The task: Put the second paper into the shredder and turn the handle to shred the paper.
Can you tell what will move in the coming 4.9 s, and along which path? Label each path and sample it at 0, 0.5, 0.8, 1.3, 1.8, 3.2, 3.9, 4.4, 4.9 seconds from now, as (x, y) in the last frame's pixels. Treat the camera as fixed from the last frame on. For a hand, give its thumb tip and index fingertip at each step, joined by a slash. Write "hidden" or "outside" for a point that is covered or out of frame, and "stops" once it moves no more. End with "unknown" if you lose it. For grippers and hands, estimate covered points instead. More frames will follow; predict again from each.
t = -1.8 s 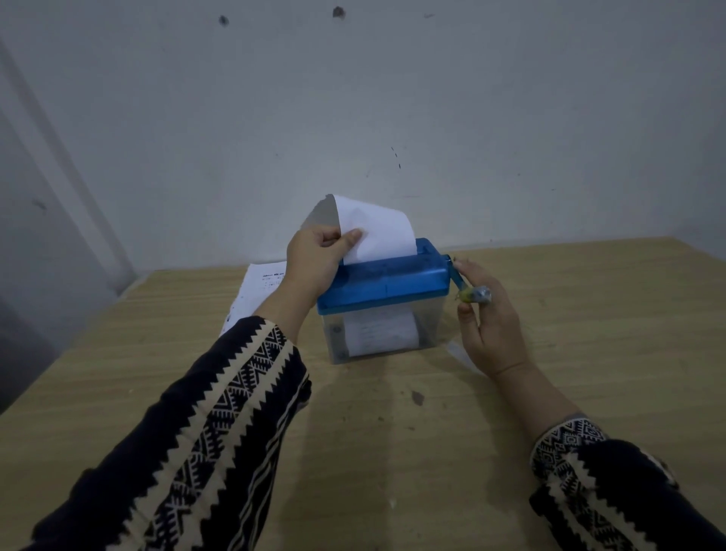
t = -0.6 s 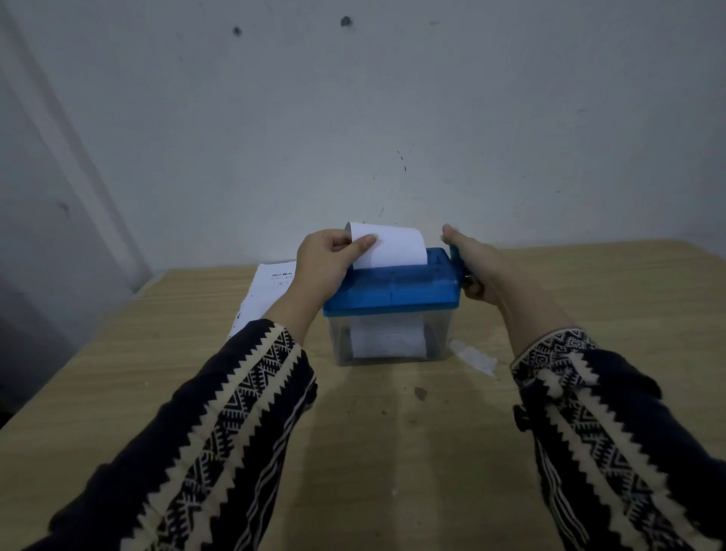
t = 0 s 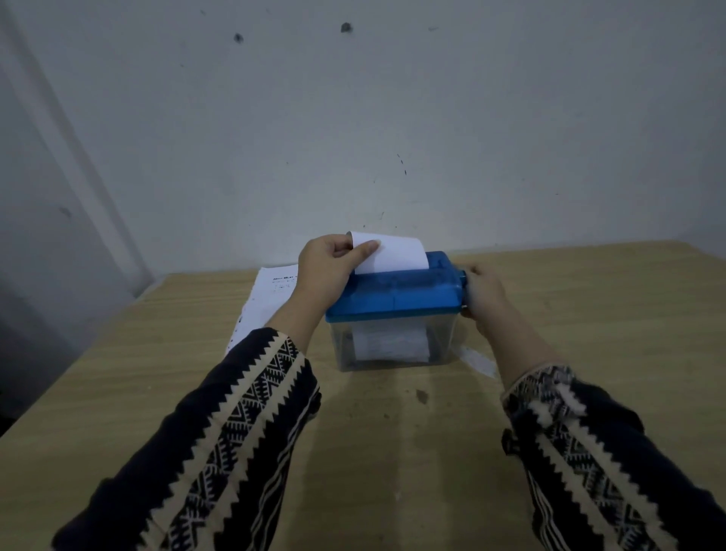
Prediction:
white paper strip with red stamp: (389, 253) (390, 252) (390, 248) (389, 253) (389, 257) (389, 254) (390, 249) (391, 242) (389, 231)
left hand: (374, 240)/(370, 254) (375, 239)/(373, 249) (386, 244)/(375, 237) (388, 254)/(369, 254) (383, 256)/(371, 260) (384, 254)/(370, 256) (382, 260)/(372, 255) (382, 258)/(371, 261) (380, 251)/(369, 256)
right hand: (457, 270)/(447, 279) (463, 273)/(450, 283) (464, 257)/(450, 301) (456, 295)/(463, 296) (466, 298)/(467, 290) (465, 305)/(466, 337) (479, 265)/(463, 290) (444, 218)/(441, 244) (439, 266)/(440, 274)

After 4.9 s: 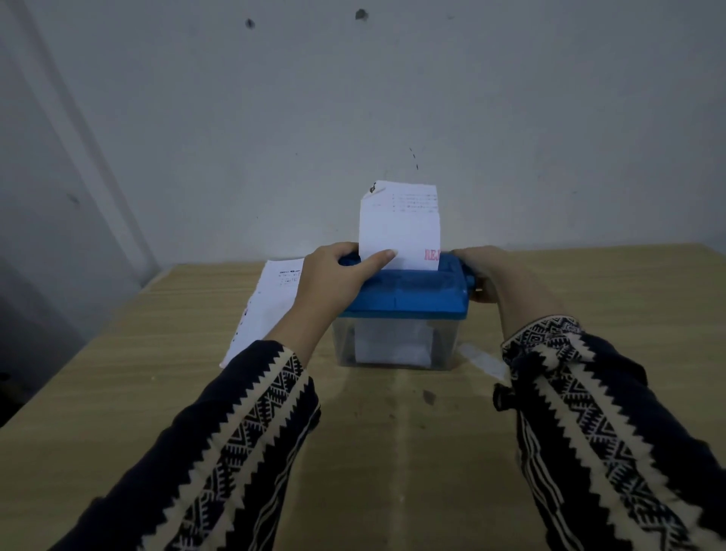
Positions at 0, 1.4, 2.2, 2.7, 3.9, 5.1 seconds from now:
white paper strip with red stamp: (399, 227) (400, 231) (406, 222) (407, 232) (404, 238) (412, 258)
right hand: (449, 264)/(450, 273) (466, 256)/(471, 278) (470, 202)/(468, 259) (443, 252)/(464, 280) (471, 269)/(478, 311) (485, 291)/(462, 319)

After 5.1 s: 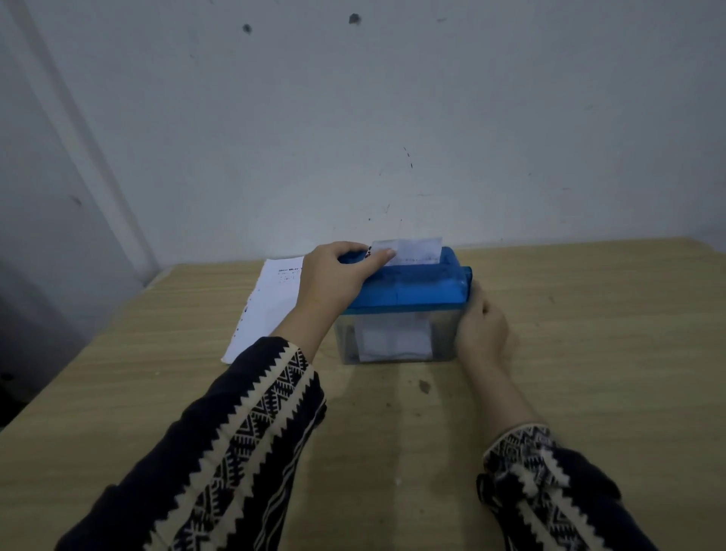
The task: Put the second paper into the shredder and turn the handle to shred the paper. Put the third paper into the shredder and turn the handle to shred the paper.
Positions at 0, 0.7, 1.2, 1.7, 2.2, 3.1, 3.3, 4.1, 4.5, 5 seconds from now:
left hand: (390, 248)/(368, 245) (397, 253)/(373, 246) (394, 252)/(370, 243) (395, 247)/(372, 244) (396, 245)/(375, 248) (394, 248)/(370, 245) (394, 247)/(370, 245) (389, 239)/(371, 246) (293, 294)/(274, 300) (287, 335)/(237, 347)
right hand: (477, 284)/(456, 311) (490, 213)/(493, 259) (473, 198)/(461, 228) (440, 264)/(442, 278) (476, 298)/(471, 324) (468, 214)/(455, 247) (469, 214)/(453, 249) (453, 286)/(458, 280) (452, 290)/(468, 274) (450, 293)/(468, 276)

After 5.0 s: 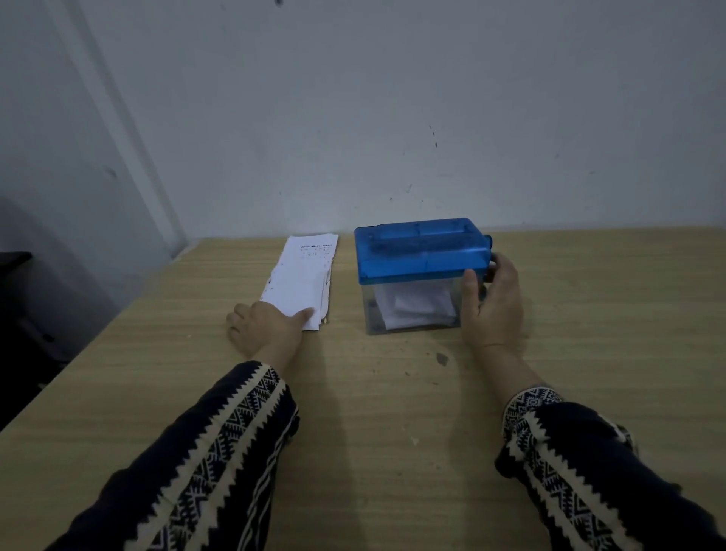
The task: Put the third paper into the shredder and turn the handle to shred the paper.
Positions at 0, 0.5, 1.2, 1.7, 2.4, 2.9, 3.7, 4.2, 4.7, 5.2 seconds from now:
white paper strip with punched holes: (299, 278) (299, 278) (299, 278) (299, 278) (299, 278) (299, 278) (299, 278) (299, 278) (281, 278) (283, 278)
left hand: (310, 307)/(262, 316) (316, 302)/(296, 306) (330, 307)/(300, 304) (317, 302)/(298, 301) (322, 300)/(306, 301) (324, 300)/(302, 297) (319, 300)/(302, 299) (286, 304)/(278, 306) (284, 301)/(266, 298) (291, 296)/(280, 302)
right hand: (472, 269)/(490, 255) (471, 269)/(489, 255) (471, 268)/(490, 255) (472, 269)/(491, 255) (472, 269)/(490, 256) (471, 267)/(490, 256) (497, 228)/(516, 221) (303, 309)/(306, 305) (304, 308)/(316, 298) (319, 309)/(319, 297)

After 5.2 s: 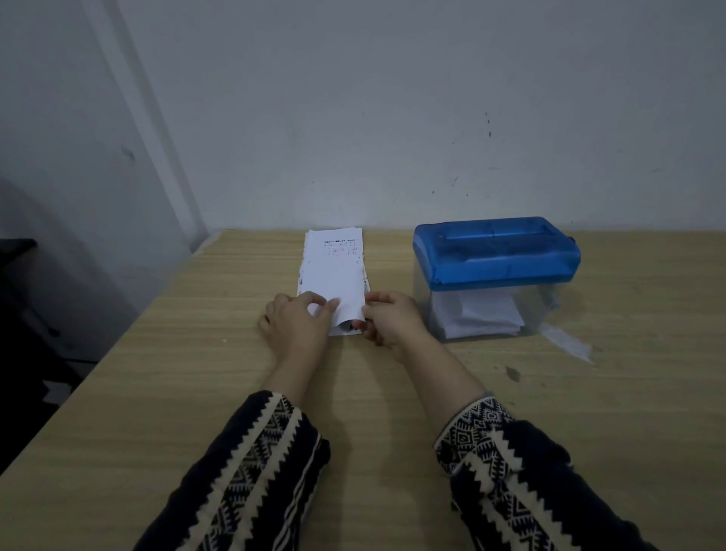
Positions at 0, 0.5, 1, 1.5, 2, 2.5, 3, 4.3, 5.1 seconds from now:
white paper strip with punched holes: (334, 278) (335, 277) (333, 278) (333, 275) (329, 162) (402, 180) (484, 203) (491, 213) (486, 218)
left hand: (335, 297)/(320, 303) (339, 303)/(329, 312) (334, 303)/(330, 308) (344, 306)/(327, 304) (269, 248)/(313, 269) (390, 185)/(395, 190) (428, 165)/(440, 197) (459, 207)/(451, 229) (462, 210)/(448, 217)
right hand: (366, 312)/(365, 299) (368, 293)/(365, 294) (366, 281)/(361, 305) (352, 295)/(361, 300) (366, 201)/(375, 214) (450, 191)/(439, 195) (516, 195)/(510, 180) (563, 223)/(542, 246) (544, 239)/(581, 258)

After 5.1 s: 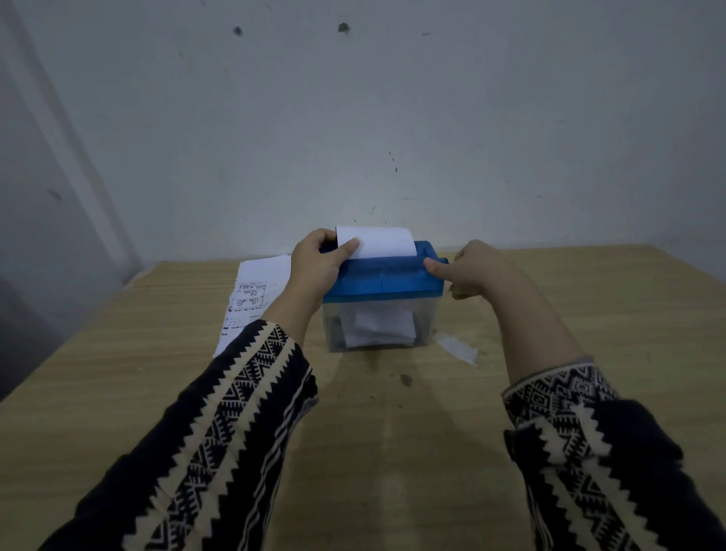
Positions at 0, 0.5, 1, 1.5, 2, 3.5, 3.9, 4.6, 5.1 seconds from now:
left hand: (355, 237)/(347, 243) (357, 240)/(335, 215) (367, 246)/(346, 212) (370, 258)/(340, 221) (373, 262)/(344, 231) (378, 259)/(363, 219) (380, 260)/(360, 217) (381, 260)/(354, 213) (382, 260)/(351, 211)
right hand: (422, 259)/(454, 274) (451, 259)/(447, 263) (460, 253)/(448, 254) (456, 209)/(444, 247) (444, 227)/(440, 259) (427, 267)/(440, 250) (434, 280)/(436, 300) (471, 246)/(463, 237) (430, 211)/(436, 229)

